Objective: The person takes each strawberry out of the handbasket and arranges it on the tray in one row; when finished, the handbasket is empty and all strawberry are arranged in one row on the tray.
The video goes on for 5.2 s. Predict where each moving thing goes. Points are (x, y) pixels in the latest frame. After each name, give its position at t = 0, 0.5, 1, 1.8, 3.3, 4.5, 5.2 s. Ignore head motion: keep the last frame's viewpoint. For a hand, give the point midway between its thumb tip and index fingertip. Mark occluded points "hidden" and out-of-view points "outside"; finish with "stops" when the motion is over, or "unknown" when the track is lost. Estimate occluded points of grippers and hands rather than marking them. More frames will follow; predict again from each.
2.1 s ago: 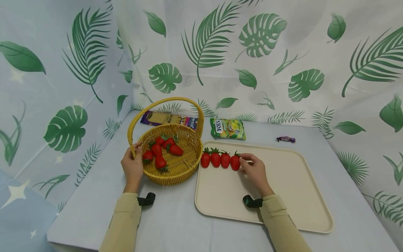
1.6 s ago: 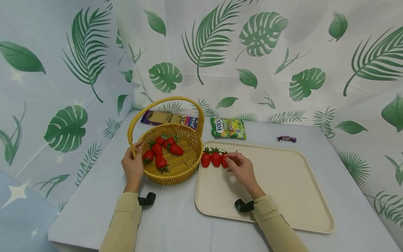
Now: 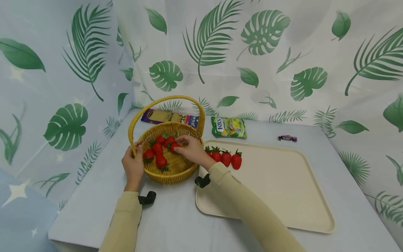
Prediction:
red strawberry: (161, 162) (161, 162) (160, 162) (163, 169) (173, 154) (199, 155) (221, 162)
right hand: (182, 144) (176, 147) (167, 157) (169, 171) (174, 156) (201, 153) (220, 158)

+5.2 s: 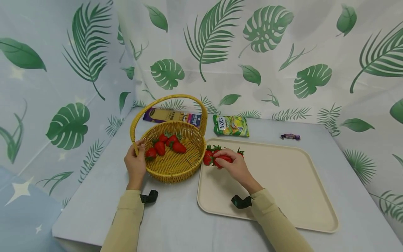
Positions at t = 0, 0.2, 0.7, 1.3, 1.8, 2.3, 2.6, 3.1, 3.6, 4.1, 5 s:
red strawberry: (223, 161) (229, 162) (242, 160) (256, 158) (265, 156) (261, 159) (258, 162) (261, 162) (254, 164) (252, 163) (248, 163)
right hand: (222, 158) (228, 158) (244, 154) (260, 152) (270, 152) (266, 155) (262, 157) (264, 158) (260, 158) stops

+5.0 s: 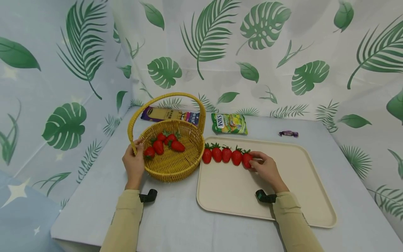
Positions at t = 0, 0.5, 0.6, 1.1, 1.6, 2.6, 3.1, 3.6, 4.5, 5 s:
red strawberry: (178, 146) (178, 146) (178, 146) (178, 146) (178, 146) (177, 146) (177, 146) (176, 149) (177, 155) (176, 151)
right hand: (256, 157) (258, 155) (261, 154) (246, 142) (205, 138) (181, 138) (180, 143) (179, 149) (181, 157) (179, 149)

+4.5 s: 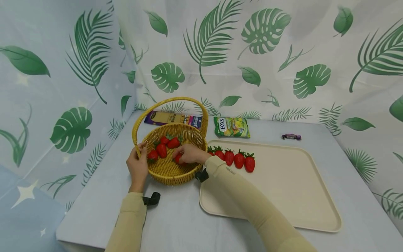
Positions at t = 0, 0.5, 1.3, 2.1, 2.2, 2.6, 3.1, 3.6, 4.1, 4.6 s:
red strawberry: (180, 158) (179, 153) (196, 157) (225, 165) (231, 165) (250, 163) (260, 164) (271, 163) (282, 165) (271, 166)
right hand: (183, 160) (181, 152) (199, 152) (228, 160) (233, 158) (254, 154) (264, 155) (277, 155) (287, 158) (277, 161)

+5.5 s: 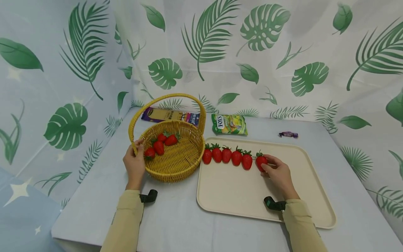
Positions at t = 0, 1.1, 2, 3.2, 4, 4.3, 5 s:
right hand: (269, 159) (268, 159) (261, 156) (193, 141) (176, 135) (170, 134) (168, 138)

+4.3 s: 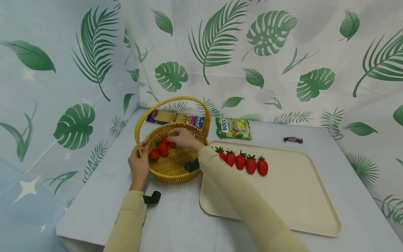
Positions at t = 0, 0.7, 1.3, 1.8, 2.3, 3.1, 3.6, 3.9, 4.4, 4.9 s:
red strawberry: (163, 150) (163, 150) (162, 150) (165, 157) (165, 158) (167, 151) (179, 158) (188, 161) (207, 162) (231, 166)
right hand: (175, 137) (172, 140) (168, 148) (169, 155) (170, 158) (170, 151) (181, 156) (191, 157) (211, 158) (233, 161)

